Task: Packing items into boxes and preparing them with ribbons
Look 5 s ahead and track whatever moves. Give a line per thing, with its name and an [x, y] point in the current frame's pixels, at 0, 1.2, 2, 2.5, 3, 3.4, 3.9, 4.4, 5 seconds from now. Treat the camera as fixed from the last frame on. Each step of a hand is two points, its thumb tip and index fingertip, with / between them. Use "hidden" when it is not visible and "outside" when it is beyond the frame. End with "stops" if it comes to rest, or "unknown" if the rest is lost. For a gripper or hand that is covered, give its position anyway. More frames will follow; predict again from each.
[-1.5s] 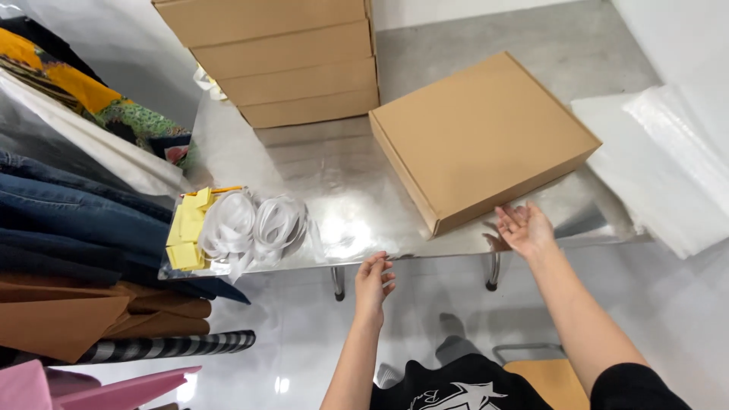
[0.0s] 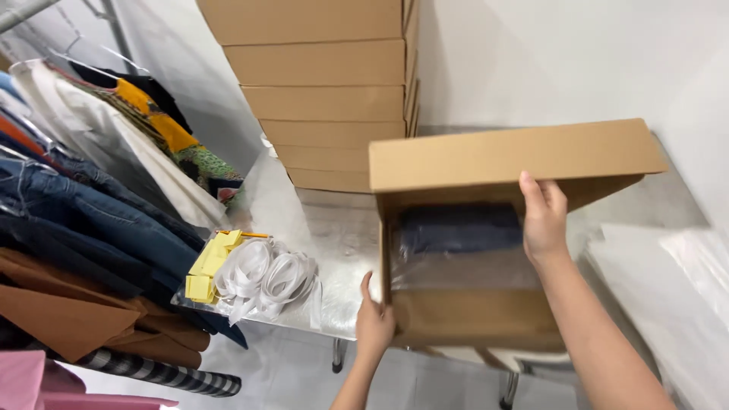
brown cardboard mailer box: [484, 233] [445, 237] [453, 242] stops
clear plastic bag: [461, 251] [453, 262] [468, 236] [488, 326] [471, 357] [468, 369] [467, 366] [473, 371] [475, 377]
left hand: [385, 311]/[369, 275] [387, 292]/[399, 264] [378, 225]/[363, 210] [399, 327]/[388, 302] outside outside outside outside outside
right hand: [523, 177]/[520, 168] [522, 303]/[508, 256] [559, 213]/[566, 208] [586, 344]/[582, 330] outside outside outside outside outside

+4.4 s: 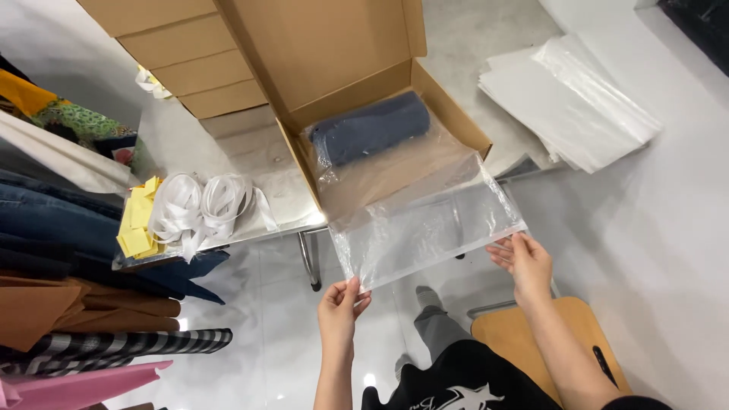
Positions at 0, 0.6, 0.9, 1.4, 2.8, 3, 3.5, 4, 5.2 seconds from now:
clear plastic bag: [408, 191] [410, 193] [412, 192] [413, 190] [418, 188] [417, 183] [413, 142] [413, 77] [365, 55]
rolled navy garment: [370, 128] [370, 128] [370, 128] [370, 128] [381, 138] [385, 143] [375, 125] [373, 94] [383, 88]
left hand: [355, 281]/[358, 287] [363, 284]/[365, 290] [367, 287]/[367, 290] [411, 284]/[393, 261] [334, 140]/[329, 152] [326, 114]/[324, 124] [333, 85]/[335, 97] [343, 43]/[337, 43] [222, 65]/[232, 65]
right hand: [515, 237]/[505, 239] [498, 239]/[493, 240] [434, 255]/[437, 259] [422, 259]/[427, 268] [393, 134]/[421, 143] [392, 120]/[408, 151] [361, 97]/[379, 120] [363, 55]/[384, 58] [400, 61]/[393, 47]

